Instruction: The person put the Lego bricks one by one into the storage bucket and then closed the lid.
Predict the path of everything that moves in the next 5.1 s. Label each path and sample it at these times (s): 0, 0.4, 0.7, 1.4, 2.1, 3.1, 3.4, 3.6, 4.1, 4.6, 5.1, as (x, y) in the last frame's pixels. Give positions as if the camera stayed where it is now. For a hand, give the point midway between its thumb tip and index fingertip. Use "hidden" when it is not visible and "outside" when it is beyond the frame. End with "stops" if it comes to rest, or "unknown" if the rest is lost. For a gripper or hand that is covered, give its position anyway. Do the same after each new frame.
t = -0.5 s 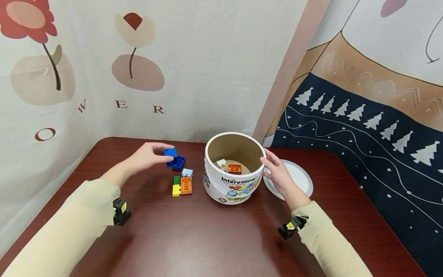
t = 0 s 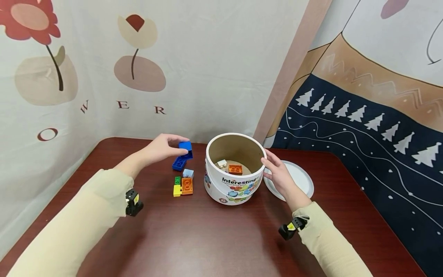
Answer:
blue Lego brick: (186, 150) (196, 145) (208, 145) (231, 152) (228, 166) stops
left hand: (182, 146) (192, 141) (205, 141) (228, 148) (225, 146) (182, 147) (175, 152) (174, 155) (172, 163) stops

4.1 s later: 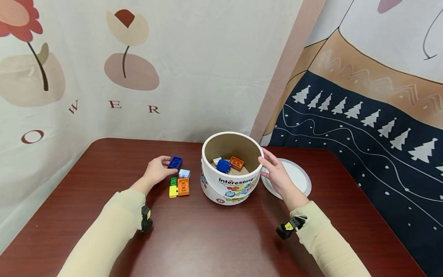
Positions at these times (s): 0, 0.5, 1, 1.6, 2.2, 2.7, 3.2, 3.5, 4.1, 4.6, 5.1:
blue Lego brick: (175, 163) (177, 163) (176, 162) (173, 158) (172, 149) (175, 140) (182, 133) (194, 131) (222, 135) (233, 143) hidden
left hand: (167, 164) (167, 164) (169, 163) (165, 159) (164, 149) (168, 140) (174, 132) (186, 130) (214, 134) (224, 142) (216, 134)

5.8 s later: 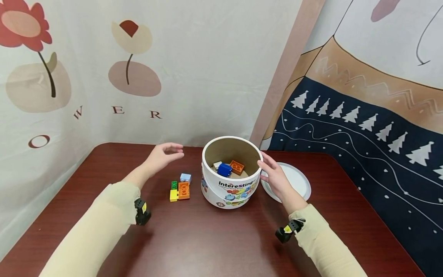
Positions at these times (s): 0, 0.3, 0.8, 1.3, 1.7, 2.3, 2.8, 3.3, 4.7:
light blue Lego brick: (186, 178) (186, 178) (186, 178) (184, 176) (183, 173) (177, 162) (177, 152) (187, 142) (224, 147)
left hand: (177, 151) (177, 165) (179, 176) (177, 174) (175, 170) (168, 159) (169, 149) (178, 139) (217, 142)

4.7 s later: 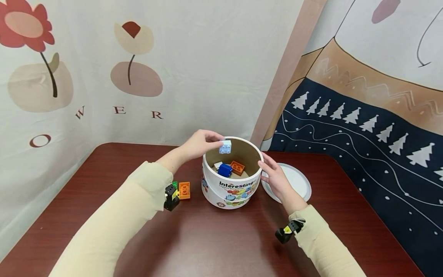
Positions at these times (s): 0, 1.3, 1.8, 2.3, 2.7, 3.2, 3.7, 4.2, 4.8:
orange Lego brick: (184, 190) (184, 190) (184, 190) (185, 190) (183, 185) (182, 176) (180, 165) (185, 152) (202, 143)
left hand: (218, 143) (176, 170) (178, 183) (180, 189) (179, 184) (177, 176) (175, 165) (179, 151) (197, 143)

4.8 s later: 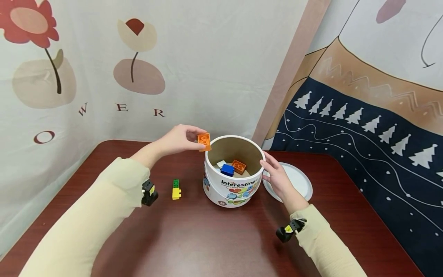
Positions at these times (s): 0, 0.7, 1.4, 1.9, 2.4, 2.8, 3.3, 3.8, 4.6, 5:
orange Lego brick: (204, 142) (233, 150) hidden hidden hidden hidden hidden hidden hidden hidden
small green Lego brick: (176, 183) (176, 183) (176, 183) (176, 183) (176, 183) (173, 183) (170, 186) (168, 176) (180, 150) (192, 145)
left hand: (200, 141) (228, 149) (212, 145) (182, 163) (171, 180) (169, 183) (165, 186) (164, 177) (175, 152) (186, 146)

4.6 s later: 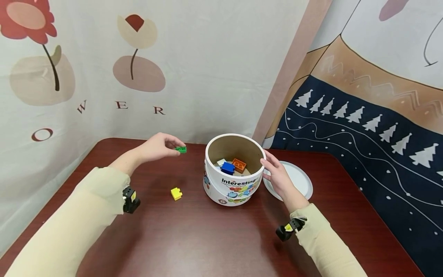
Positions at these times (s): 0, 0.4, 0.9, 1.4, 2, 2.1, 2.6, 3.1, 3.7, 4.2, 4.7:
small green Lego brick: (181, 149) (193, 144) (215, 142) (228, 145) hidden hidden hidden hidden hidden hidden hidden
left hand: (175, 151) (187, 145) (209, 143) (223, 147) (215, 148) (207, 147) (180, 160) (171, 182) (173, 194) (173, 198) (173, 189)

